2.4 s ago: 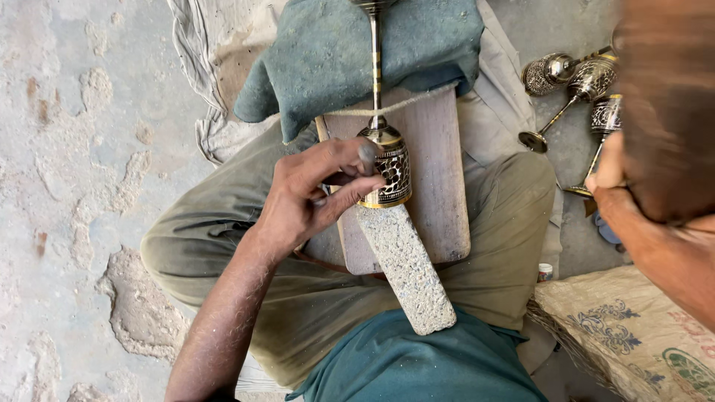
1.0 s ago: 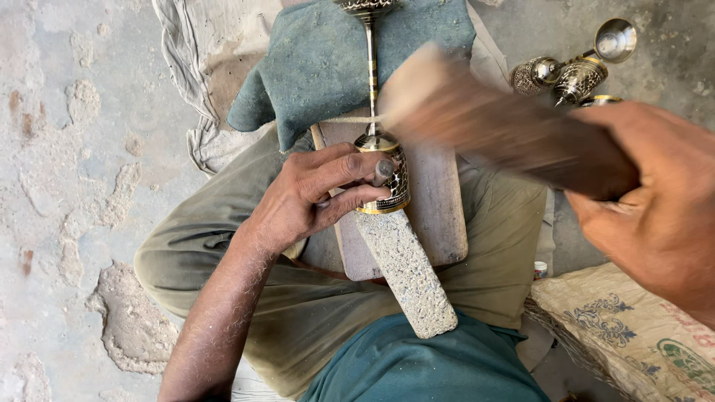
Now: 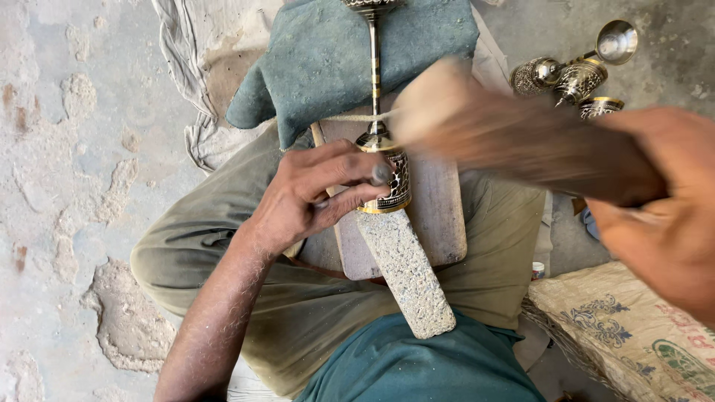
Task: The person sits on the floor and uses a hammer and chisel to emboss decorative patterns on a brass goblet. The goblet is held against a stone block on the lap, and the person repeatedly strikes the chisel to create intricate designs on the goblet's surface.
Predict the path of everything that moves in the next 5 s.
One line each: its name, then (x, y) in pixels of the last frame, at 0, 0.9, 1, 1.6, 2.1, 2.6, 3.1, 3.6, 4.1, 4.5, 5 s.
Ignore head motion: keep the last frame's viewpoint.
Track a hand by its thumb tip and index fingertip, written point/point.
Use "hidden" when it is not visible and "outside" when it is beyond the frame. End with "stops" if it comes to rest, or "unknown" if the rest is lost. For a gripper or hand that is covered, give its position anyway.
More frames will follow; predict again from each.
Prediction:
wooden mallet stick: (525, 136) (632, 72) (476, 129) (531, 162) (518, 195) (565, 197) (538, 186) (534, 186) (530, 198) (555, 199) (529, 208)
small metal chisel: (379, 175) (358, 161) (357, 167) (401, 169) (437, 177) (437, 189) (428, 172) (425, 172) (427, 177) (427, 182) (423, 188)
left hand: (384, 197)/(383, 165) (377, 190)/(360, 157) (376, 191)/(360, 161) (402, 202)/(397, 171) (422, 200)/(439, 165) (417, 205)/(444, 179) (414, 200)/(430, 158) (413, 199)/(426, 159) (412, 201)/(431, 162) (411, 203)/(434, 165) (409, 206)/(430, 171)
right hand: (596, 180)/(603, 155) (579, 148)/(568, 128) (596, 162)/(571, 123) (503, 224)/(518, 178) (519, 246)/(542, 219) (512, 242)/(537, 226) (534, 247)/(561, 212) (541, 243)/(570, 218) (551, 246)/(576, 211) (550, 247)/(578, 208) (561, 251)/(579, 224)

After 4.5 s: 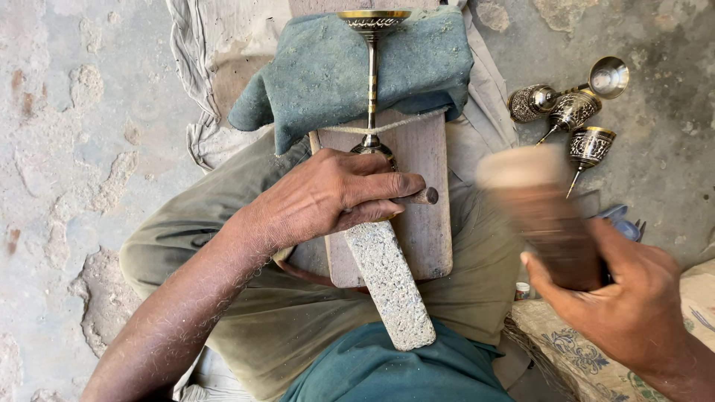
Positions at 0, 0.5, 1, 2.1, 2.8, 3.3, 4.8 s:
wooden mallet stick: (544, 221) (519, 228) (527, 151) (501, 179) (629, 160) (497, 185) (481, 170)
small metal chisel: (416, 197) (411, 201) (394, 167) (404, 181) (397, 182) (410, 181) (392, 172)
left hand: (400, 216)/(424, 180) (397, 218)/(419, 186) (394, 200)/(395, 161) (397, 202)/(408, 169) (395, 204)/(403, 174) (396, 207)/(409, 169) (390, 196)/(395, 160)
right hand: (536, 269)/(565, 232) (547, 273)/(566, 248) (551, 207)/(564, 181) (554, 211)/(564, 178) (549, 214)/(555, 188) (535, 224)/(548, 191) (541, 206)/(549, 173)

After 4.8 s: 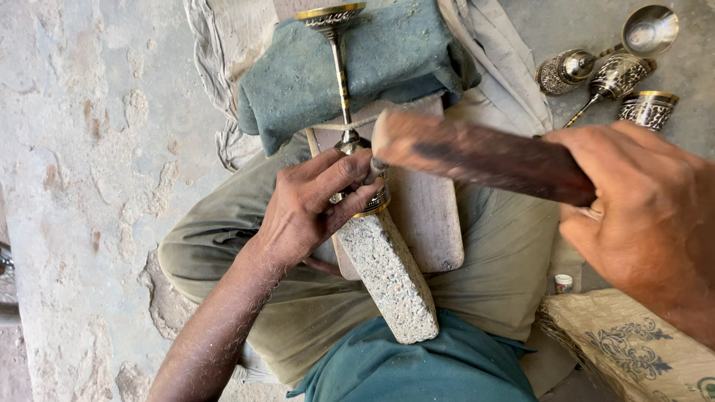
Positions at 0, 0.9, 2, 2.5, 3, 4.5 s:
wooden mallet stick: (483, 156) (511, 149) (493, 58) (453, 130) (453, 123) (482, 150)
small metal chisel: (373, 170) (387, 170) (339, 157) (347, 160) (349, 162) (372, 165)
left hand: (374, 194)/(373, 157) (375, 199)/(383, 162) (361, 178)/(341, 145) (363, 179)/(346, 142) (363, 178)/(351, 148) (376, 184)/(371, 148)
right hand: (558, 192)/(563, 153) (543, 199)/(557, 169) (543, 147)/(553, 94) (538, 160)/(536, 110) (541, 162)/(538, 117) (552, 169)/(558, 146)

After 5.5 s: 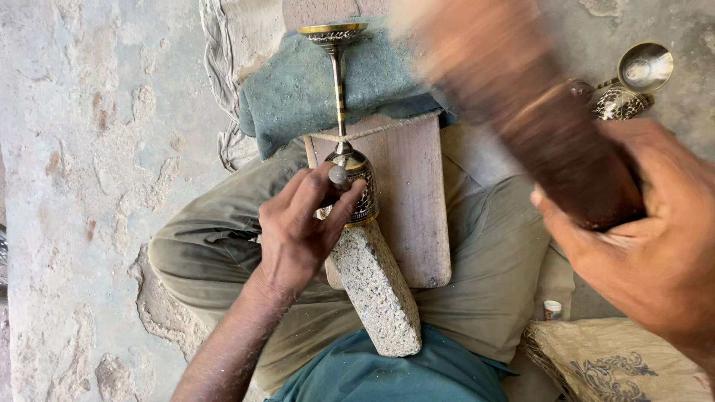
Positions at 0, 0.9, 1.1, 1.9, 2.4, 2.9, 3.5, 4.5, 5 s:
wooden mallet stick: (525, 106) (398, 145) (403, 145) (414, 151) (413, 157) (423, 125) (461, 103) (482, 114) (376, 137)
small metal chisel: (340, 180) hidden hidden hidden hidden (333, 176) (330, 182) (276, 177) (312, 186)
engraved brass goblet: (346, 156) (346, 156) (346, 156) (346, 156) (346, 156) (346, 156) (346, 156) (346, 156) (331, 185)
left hand: (356, 191)/(334, 170) (350, 193)/(329, 175) (352, 187)/(329, 179) (348, 184)/(328, 174) (349, 184)/(330, 175) (351, 185)/(333, 171) (355, 186)/(330, 168) (309, 194)/(290, 178) (321, 214)/(313, 187)
right hand: (537, 202)/(559, 161) (551, 207)/(528, 146) (555, 211)/(527, 133) (549, 198)/(521, 127) (539, 192)/(522, 132) (540, 187)/(526, 137) (527, 184)/(536, 137) (478, 205)/(496, 170) (363, 212)/(365, 150)

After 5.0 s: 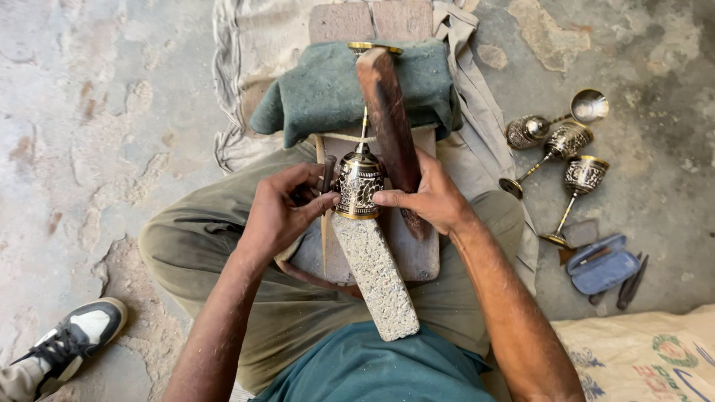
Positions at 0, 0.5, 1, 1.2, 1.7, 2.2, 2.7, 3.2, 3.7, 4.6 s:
wooden mallet stick: (391, 134) (493, 206) (487, 251) (503, 245) (508, 267) (547, 254) (484, 254) (521, 258) (490, 255) (606, 208)
small metal chisel: (327, 174) (414, 179) (426, 192) (428, 200) (425, 199) (427, 194) (427, 199) (427, 203) (428, 205) (363, 154)
engraved brass goblet: (361, 162) (371, 139) stops
left hand: (333, 200)/(327, 176) (401, 202)/(416, 170) (410, 202)/(440, 180) (411, 204)/(441, 187) (411, 201)/(434, 190) (408, 207)/(438, 184) (410, 209)/(443, 189) (409, 214)/(446, 195) (409, 212)/(443, 197) (373, 184)/(362, 152)
right hand: (375, 197)/(378, 146) (458, 248)/(478, 220) (458, 285)/(477, 264) (464, 281)/(485, 271) (458, 286)/(475, 280) (474, 281)/(495, 271) (470, 288)/(491, 276) (475, 290)/(496, 276) (474, 291)/(493, 284) (539, 250)/(563, 217)

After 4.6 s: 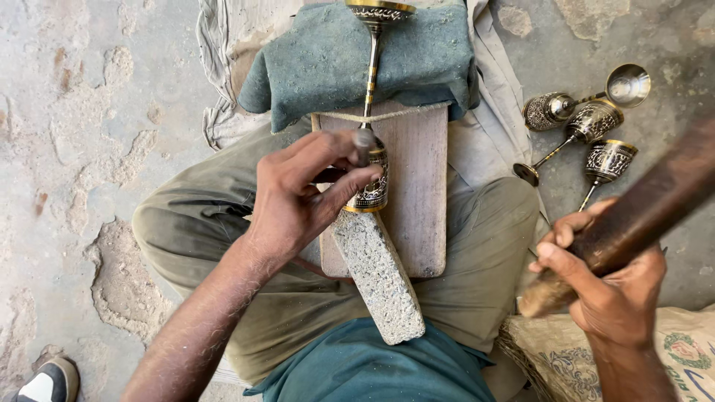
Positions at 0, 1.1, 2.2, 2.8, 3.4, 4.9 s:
wooden mallet stick: (631, 218) (609, 108) (639, 102) (507, 164) (664, 107) (510, 172)
small metal chisel: (362, 146) (399, 154) (396, 161) (393, 157) (395, 161) (394, 165)
left hand: (373, 181)/(361, 145) (391, 181)/(397, 140) (387, 187)/(400, 146) (388, 178)/(393, 139) (383, 188)/(393, 147) (386, 189)/(401, 146)
right hand: (550, 257)/(580, 223) (561, 203)/(574, 167) (555, 201)/(569, 172) (563, 197)/(567, 160) (568, 204)/(586, 171) (564, 210)/(579, 173)

